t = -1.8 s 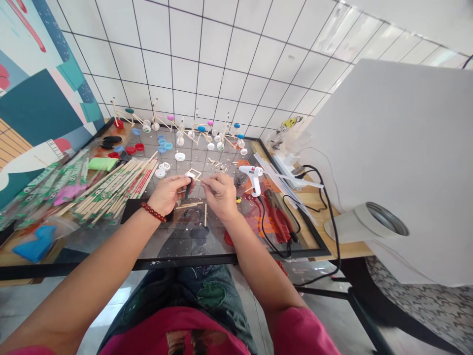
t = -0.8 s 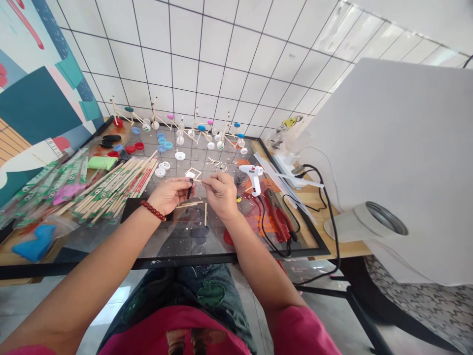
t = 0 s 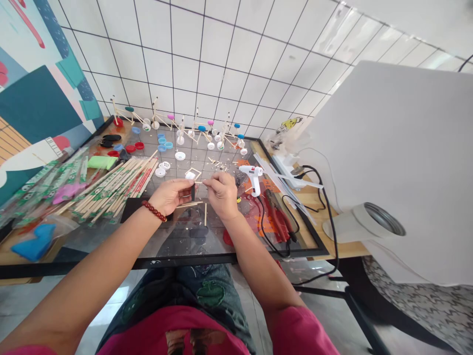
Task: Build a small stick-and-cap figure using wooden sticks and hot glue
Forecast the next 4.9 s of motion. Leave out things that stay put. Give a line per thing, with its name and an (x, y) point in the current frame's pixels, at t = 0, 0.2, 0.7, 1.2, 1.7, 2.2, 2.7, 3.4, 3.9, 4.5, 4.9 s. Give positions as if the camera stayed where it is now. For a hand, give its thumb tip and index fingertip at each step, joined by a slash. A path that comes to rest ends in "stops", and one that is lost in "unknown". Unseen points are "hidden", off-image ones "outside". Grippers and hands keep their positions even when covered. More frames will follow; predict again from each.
short wooden stick: (199, 182) (197, 182) (198, 181) (199, 181) (200, 182) (197, 181) (198, 182) (202, 178) (195, 181) (189, 181) (190, 180)
black strip: (193, 192) (192, 190) (193, 188) (191, 189) (190, 189) (193, 190) (193, 191) (193, 181) (197, 174) (182, 172) (194, 175)
yellow and black utility knife: (239, 199) (239, 199) (239, 199) (239, 199) (239, 199) (239, 199) (239, 199) (239, 199) (239, 199) (222, 195) (220, 193)
left hand: (197, 182)/(193, 182) (196, 181)/(191, 181) (197, 185)/(194, 179) (197, 186)/(192, 182) (200, 186)/(193, 185) (198, 181)/(192, 184) (203, 182)/(194, 184) (193, 171)/(181, 177) (202, 182)/(196, 177) (198, 180)/(191, 179) (202, 186)/(189, 177)
right hand: (209, 183)/(200, 183) (201, 186)/(197, 179) (205, 183)/(198, 181) (204, 183)/(199, 182) (205, 182)/(199, 183) (205, 184)/(196, 182) (203, 184)/(197, 183) (205, 182)/(199, 181) (192, 184)/(193, 185) (223, 199)/(223, 192) (196, 183)/(198, 185)

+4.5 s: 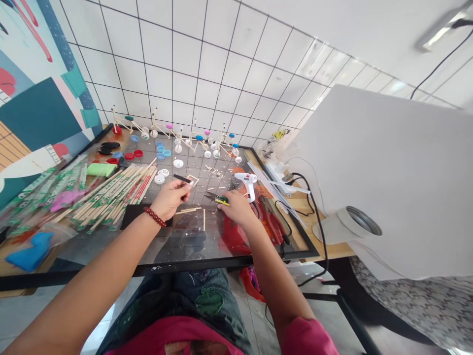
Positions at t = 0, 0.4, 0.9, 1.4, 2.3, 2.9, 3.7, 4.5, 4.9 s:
short wooden stick: (188, 187) (190, 187) (197, 182) (183, 182) (183, 183) (188, 185) (189, 186) stops
black strip: (182, 178) (194, 182) (208, 175) (191, 176) (193, 178) (198, 181) stops
yellow and black utility knife: (220, 200) (218, 199) (217, 197) (215, 195) (208, 187) (209, 192) stops
left hand: (197, 187)/(190, 186) (202, 192)/(189, 184) (192, 183)/(187, 180) (188, 179)/(183, 182) (191, 182)/(185, 184) (198, 184)/(190, 186) stops
right hand: (220, 204)/(220, 197) (195, 189)/(197, 191) (206, 179)/(208, 186) (210, 199)/(211, 190) (215, 191)/(207, 192) (215, 195)/(208, 194) (213, 192)/(217, 207) (213, 193)/(211, 203) (213, 193)/(209, 202)

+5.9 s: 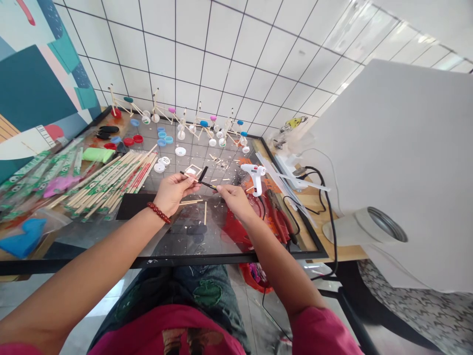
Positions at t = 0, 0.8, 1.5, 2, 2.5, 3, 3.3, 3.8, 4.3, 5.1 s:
short wooden stick: (192, 179) (192, 176) (193, 173) (187, 170) stops
black strip: (202, 175) (197, 204) stops
yellow and black utility knife: (211, 186) (220, 198) stops
white hot glue gun: (255, 174) (255, 174) (254, 171) (230, 175) (222, 184) (220, 184) (220, 184) (220, 185) (219, 184) (254, 169)
left hand: (203, 178)/(193, 181) (202, 179)/(191, 177) (192, 173)/(187, 168) (183, 167)/(175, 166) (186, 167)/(177, 166) (187, 167)/(178, 166) (186, 167)/(178, 166) (186, 167)/(177, 166) (187, 168)/(179, 167) (183, 166)/(176, 167)
right hand: (216, 186)/(211, 195) (217, 197)/(214, 193) (247, 180)/(254, 176) (227, 183)/(226, 178) (220, 191)/(219, 185) (219, 192)/(218, 186) (219, 192)/(217, 186) (218, 192)/(218, 186) (218, 191)/(217, 186) (250, 174)/(250, 172)

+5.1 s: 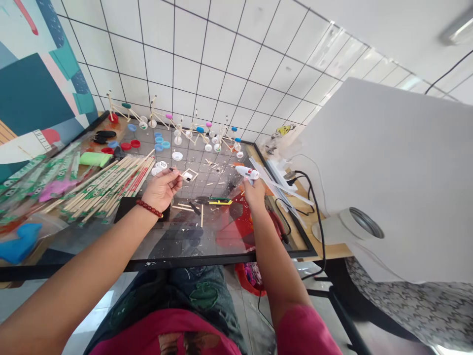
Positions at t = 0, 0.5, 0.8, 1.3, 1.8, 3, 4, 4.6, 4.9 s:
left hand: (181, 170)/(175, 171) (179, 171)/(174, 171) (185, 174)/(179, 174) (190, 176)/(183, 176) stops

